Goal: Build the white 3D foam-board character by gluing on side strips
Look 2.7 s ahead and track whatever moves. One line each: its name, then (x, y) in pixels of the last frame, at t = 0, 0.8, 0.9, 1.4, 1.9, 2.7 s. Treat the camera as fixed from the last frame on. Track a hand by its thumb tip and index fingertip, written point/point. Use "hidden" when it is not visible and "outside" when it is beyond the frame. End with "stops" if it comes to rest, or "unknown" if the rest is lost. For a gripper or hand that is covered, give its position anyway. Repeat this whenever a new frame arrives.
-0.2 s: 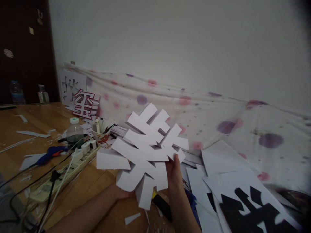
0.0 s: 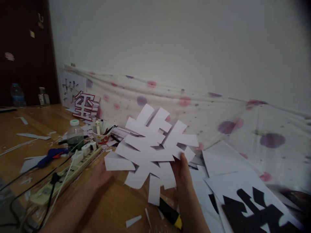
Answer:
white 3D foam-board character: (151, 150) (151, 156) (150, 156) (145, 161) (144, 161) (139, 139)
right hand: (180, 152)/(173, 148) (177, 154)/(176, 152) (176, 154)/(174, 151) (169, 149)/(167, 149) (169, 146)/(168, 145) (152, 169)/(149, 160)

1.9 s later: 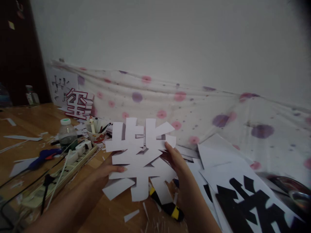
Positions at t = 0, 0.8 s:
white 3D foam-board character: (140, 159) (135, 136)
left hand: (126, 169)/(126, 152) (133, 156)/(128, 147)
right hand: (165, 142)/(164, 141) (148, 166)/(146, 157)

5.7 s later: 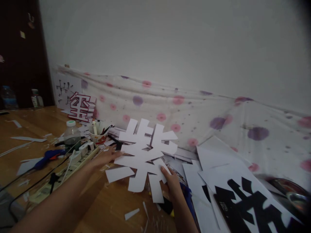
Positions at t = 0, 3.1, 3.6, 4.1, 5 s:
white 3D foam-board character: (143, 157) (140, 150) (136, 148) (143, 136) hidden
left hand: (123, 152)/(121, 145) (124, 140)/(124, 141) (123, 139)/(120, 136) (118, 133)/(115, 130) (123, 154)/(121, 152)
right hand: (161, 166)/(161, 166) (158, 162)/(159, 159) (153, 160)/(154, 155) (156, 146)/(158, 145) unknown

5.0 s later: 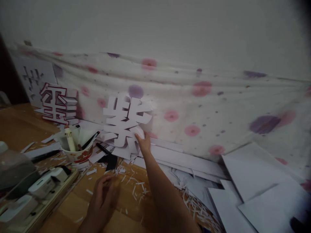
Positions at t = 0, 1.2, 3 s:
large blank white foam board: (226, 210) (226, 210) (211, 212)
left hand: (113, 185)/(110, 177) (115, 184)/(111, 176) (247, 171)/(241, 169)

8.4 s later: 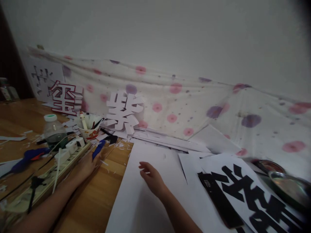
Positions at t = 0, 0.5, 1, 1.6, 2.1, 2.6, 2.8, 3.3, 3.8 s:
blue hot glue gun: (98, 150) (98, 143) stops
black and yellow utility knife: hidden hidden hidden hidden hidden (206, 175) (212, 183) hidden hidden
large blank white foam board: (148, 191) (148, 191) (148, 191) (145, 193) (123, 155) (126, 173) (148, 188) (256, 226) outside
left hand: (99, 152)/(97, 154) (99, 147)/(96, 150) (99, 149)/(90, 150) (125, 167)/(122, 171) (99, 139)/(95, 140) (93, 157)/(92, 159) (117, 168)/(116, 170) (130, 162)/(127, 159) (132, 160)/(130, 158)
right hand: (140, 171)/(139, 164) (157, 185)/(152, 178) (179, 189)/(175, 183) (191, 192)/(187, 185) (172, 203)/(164, 192) (197, 180)/(196, 176) (192, 198)/(184, 187) (307, 198)/(280, 172) outside

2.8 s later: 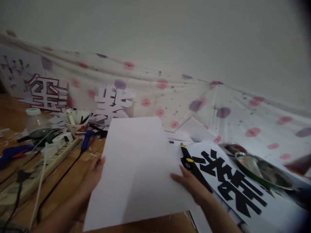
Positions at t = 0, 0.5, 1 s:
large blank white foam board: (136, 172) (212, 183) (206, 202)
left hand: (107, 157)/(106, 161) (120, 152)/(117, 150) (122, 151)/(120, 150)
right hand: (171, 174)/(167, 168) (242, 159)/(231, 145) (256, 211)/(239, 193)

